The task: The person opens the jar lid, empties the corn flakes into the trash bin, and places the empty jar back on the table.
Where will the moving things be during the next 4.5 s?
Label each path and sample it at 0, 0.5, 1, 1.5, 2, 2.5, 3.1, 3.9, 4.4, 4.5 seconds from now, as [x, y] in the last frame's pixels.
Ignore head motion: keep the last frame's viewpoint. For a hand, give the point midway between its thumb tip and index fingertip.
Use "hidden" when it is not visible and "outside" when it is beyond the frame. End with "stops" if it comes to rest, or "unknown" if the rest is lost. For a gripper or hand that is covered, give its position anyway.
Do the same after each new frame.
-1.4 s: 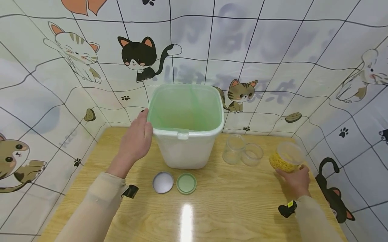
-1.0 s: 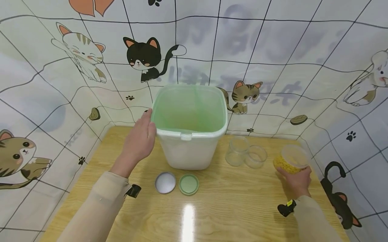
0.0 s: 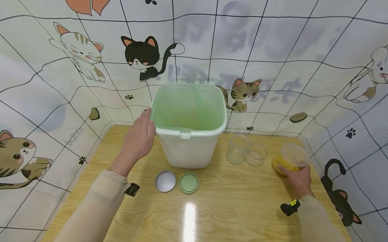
clear plastic jar: [290, 160] [290, 162] [289, 159] [276, 162] [253, 169] [228, 179] [218, 186] [217, 193] stops
translucent plastic jar lid: [295, 154] [296, 154] [293, 151] [280, 153] [254, 160] [225, 172] [212, 179] [210, 187] stops
right hand: [294, 164] [296, 165] [292, 161] [279, 163] [256, 171] [234, 178] [221, 185] [217, 192] stops

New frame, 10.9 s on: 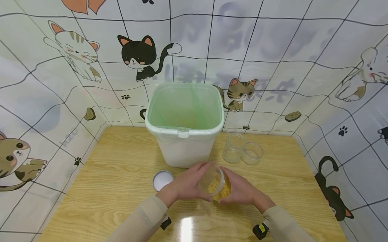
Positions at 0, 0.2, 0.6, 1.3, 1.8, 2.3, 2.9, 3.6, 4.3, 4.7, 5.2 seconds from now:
translucent plastic jar lid: [211, 181] [211, 181] [210, 182] [211, 182] [211, 182] [210, 180] [203, 181] [179, 178] [145, 168] [139, 166] [138, 175]
left hand: [217, 182] [217, 182] [218, 185] [215, 185] [219, 180] [218, 179] [211, 180] [185, 178] [151, 166] [142, 165] [137, 171]

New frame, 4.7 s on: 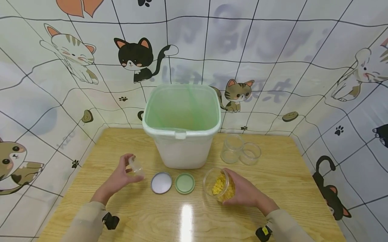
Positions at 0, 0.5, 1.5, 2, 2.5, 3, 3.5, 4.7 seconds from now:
clear plastic jar: [219, 186] [220, 186] [225, 178] [239, 157] [245, 129] [241, 109] [229, 95] [219, 89]
translucent plastic jar lid: [136, 167] [135, 177] [132, 180] stops
left hand: [140, 166] [135, 172] [135, 170] [138, 135] [146, 116] [150, 115] [149, 117] unknown
right hand: [225, 186] [225, 186] [230, 178] [243, 160] [249, 131] [247, 110] [234, 96] [225, 87]

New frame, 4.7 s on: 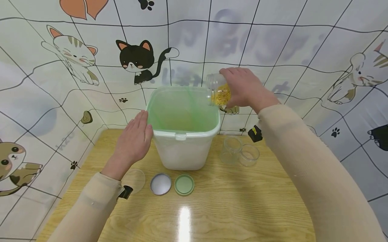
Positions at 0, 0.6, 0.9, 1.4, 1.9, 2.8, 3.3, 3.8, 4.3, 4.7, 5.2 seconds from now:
clear plastic jar: [219, 91] [218, 92] [218, 91] [217, 91] [216, 91] [214, 91] [212, 92] [209, 93] [204, 92] [203, 91] [199, 92]
right hand: [225, 89] [224, 89] [224, 88] [223, 88] [222, 88] [222, 87] [221, 84] [217, 83] [213, 80] [210, 80] [207, 82]

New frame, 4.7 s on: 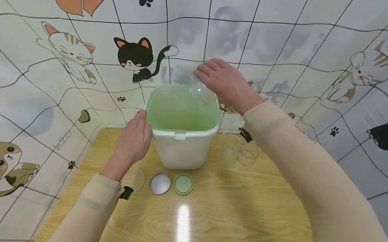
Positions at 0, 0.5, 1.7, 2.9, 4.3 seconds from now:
clear plastic jar: [203, 90] [199, 91] [233, 89] [251, 129] hidden
right hand: [209, 79] [207, 80] [239, 90] [255, 128] unknown

